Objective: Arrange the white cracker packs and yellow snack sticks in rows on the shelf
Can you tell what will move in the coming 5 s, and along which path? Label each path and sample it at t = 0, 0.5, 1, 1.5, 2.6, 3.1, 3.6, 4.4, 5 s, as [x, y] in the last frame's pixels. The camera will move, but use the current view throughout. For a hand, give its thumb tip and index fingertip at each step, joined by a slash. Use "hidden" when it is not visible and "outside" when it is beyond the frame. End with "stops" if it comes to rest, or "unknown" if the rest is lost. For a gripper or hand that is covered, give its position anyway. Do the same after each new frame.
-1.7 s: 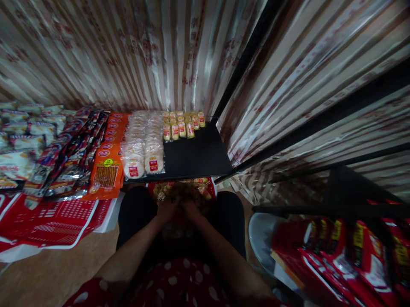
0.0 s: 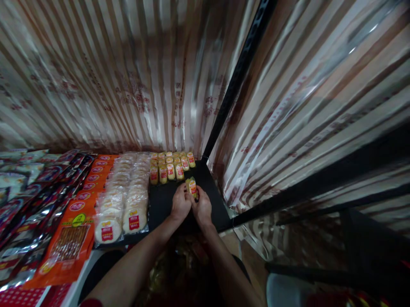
yellow snack pack with red label: [192, 188] [190, 169] stops
yellow snack pack with red label: hidden hidden hidden hidden hidden hidden hidden [182, 215] [157, 184]
left hand: [186, 194]/[188, 183] [183, 186]/[187, 178] [182, 185]/[187, 177] [183, 184]/[187, 175] [188, 255]/[195, 254] unknown
right hand: [192, 194]/[195, 187] [189, 175]/[193, 170] [188, 173]/[189, 173] [187, 173]/[188, 173] [195, 246]/[191, 243] [200, 252]/[200, 243] [192, 255]/[193, 243] [184, 224]/[186, 207] [156, 189]/[162, 179]

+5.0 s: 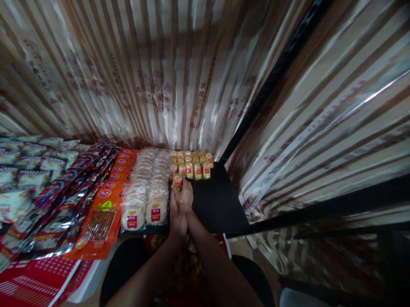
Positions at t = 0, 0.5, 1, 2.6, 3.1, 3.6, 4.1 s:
yellow snack pack with red label: hidden hidden hidden hidden hidden [195, 266] [199, 243]
left hand: [179, 199]/[173, 190] [177, 197]/[171, 188] [177, 197]/[174, 189] [202, 271]/[206, 262] [194, 264]/[196, 259] [188, 260]/[188, 256] [192, 241]/[195, 230]
right hand: [176, 186]/[182, 177] [173, 184]/[179, 176] [176, 186]/[176, 177] [204, 257]/[204, 251] [207, 251]/[206, 250] unknown

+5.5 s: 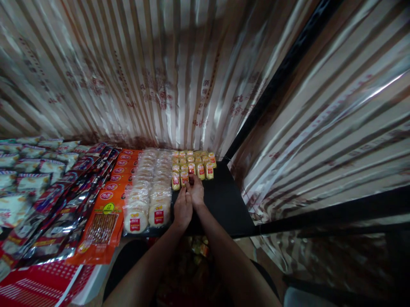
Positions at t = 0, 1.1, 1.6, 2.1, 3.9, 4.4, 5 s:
left hand: [186, 194]/[188, 189] [173, 235]/[173, 232] unknown
right hand: [188, 183]/[188, 177] [181, 240]/[176, 236] unknown

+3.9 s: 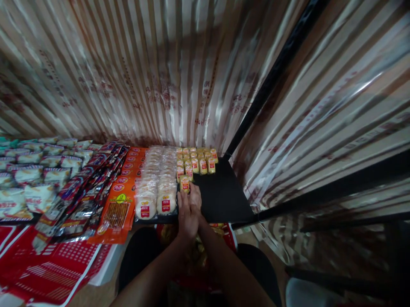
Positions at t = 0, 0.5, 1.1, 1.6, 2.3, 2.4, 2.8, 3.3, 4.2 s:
left hand: [191, 204]/[185, 193] [191, 202]/[185, 189] [191, 203]/[187, 191] [191, 199]/[185, 188] [192, 243]/[198, 238] [184, 246]/[187, 238] [180, 240]/[185, 232] [183, 236]/[185, 229] [196, 227]/[197, 214]
right hand: [187, 192]/[187, 183] [182, 196]/[180, 185] [187, 190]/[185, 179] [187, 188]/[184, 177] [200, 241]/[197, 233] [196, 244]/[194, 235] [191, 236]/[191, 233] [192, 246]/[191, 241] [202, 229]/[205, 217]

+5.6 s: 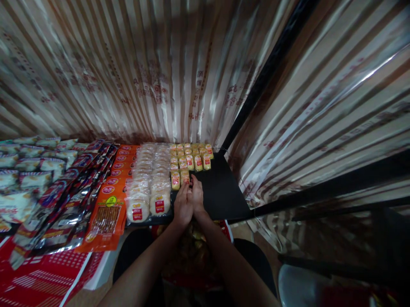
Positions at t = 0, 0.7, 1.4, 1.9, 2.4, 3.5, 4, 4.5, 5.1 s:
yellow snack pack with red label: hidden hidden hidden hidden hidden [185, 199] [176, 190] stops
left hand: [188, 192]/[190, 184] [191, 213]/[196, 206] [174, 254]/[180, 246] unknown
right hand: [190, 188]/[191, 176] [194, 209]/[190, 197] [184, 251]/[180, 244] [199, 255]/[196, 248] [196, 257]/[193, 249] [184, 206]/[186, 206] [178, 195]/[181, 190] [179, 195]/[179, 192] [201, 225]/[197, 222]

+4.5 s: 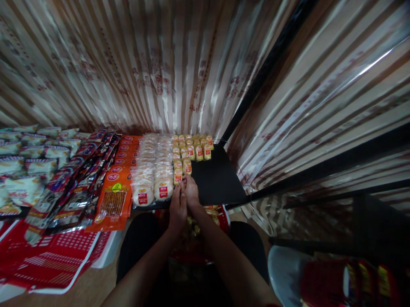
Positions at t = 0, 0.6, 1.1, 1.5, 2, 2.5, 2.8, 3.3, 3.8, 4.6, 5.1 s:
yellow snack pack with red label: hidden hidden hidden hidden [195, 216] [194, 214] [195, 208] [191, 175] [187, 173] stops
left hand: [182, 194]/[181, 185] [190, 221]/[197, 218] [197, 245]/[196, 242] [192, 242]/[192, 236] [186, 222]/[189, 221] [189, 212]/[189, 206] [190, 205]/[191, 197] [192, 193]/[192, 183] [188, 189]/[190, 180] [188, 188]/[191, 182] [191, 234]/[196, 230]
right hand: [182, 181]/[181, 179] [202, 208]/[198, 205] [196, 243]/[191, 241] [195, 243]/[190, 239] [201, 223]/[201, 212] unknown

